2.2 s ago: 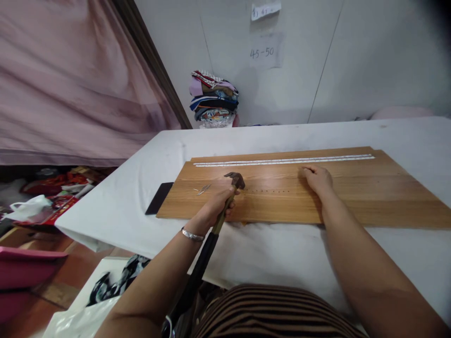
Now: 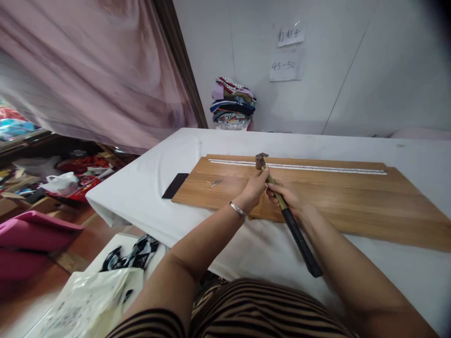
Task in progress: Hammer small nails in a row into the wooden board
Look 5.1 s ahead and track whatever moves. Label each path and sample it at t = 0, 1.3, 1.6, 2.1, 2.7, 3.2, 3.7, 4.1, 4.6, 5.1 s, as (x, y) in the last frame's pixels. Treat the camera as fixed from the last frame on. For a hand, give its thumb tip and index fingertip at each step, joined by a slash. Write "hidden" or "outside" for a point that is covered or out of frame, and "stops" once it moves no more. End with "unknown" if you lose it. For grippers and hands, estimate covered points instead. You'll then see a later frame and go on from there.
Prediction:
claw hammer with black and yellow handle: (286, 212) (288, 223) stops
left hand: (269, 165)/(271, 176) (238, 193)/(240, 194) (238, 193)/(240, 193) (238, 193)/(241, 194) (238, 193)/(241, 193) (239, 194)/(240, 194) (237, 194)/(240, 194) (235, 193)/(239, 194) (207, 182)/(210, 181) (207, 184)/(210, 188)
right hand: (264, 184)/(268, 187) (257, 195)/(260, 193) (258, 196)/(261, 193) (258, 196)/(260, 193) stops

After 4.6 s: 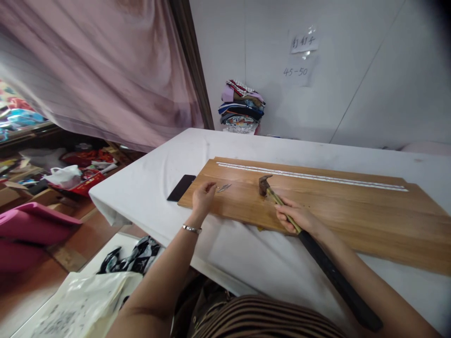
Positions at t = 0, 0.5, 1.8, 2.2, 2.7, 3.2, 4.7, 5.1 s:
claw hammer with black and yellow handle: (304, 238) (304, 237) (317, 235) (320, 233) (319, 233) (318, 233) (311, 239) (311, 239)
small metal nail: hidden hidden (243, 183) (263, 189) (263, 190) hidden hidden hidden
left hand: (215, 186)/(218, 185) (215, 187)/(217, 192) (241, 185)/(242, 185) (261, 190)/(263, 191) (261, 192)/(263, 195) (263, 194)/(265, 197) (255, 195)/(257, 198) (255, 196)/(258, 198)
right hand: (271, 207)/(270, 202) (271, 207)/(269, 200) (282, 199)/(283, 196) (286, 197)/(283, 191) (285, 198)/(284, 195) (283, 199)/(284, 196) (276, 206)/(279, 203) (276, 208)/(277, 202)

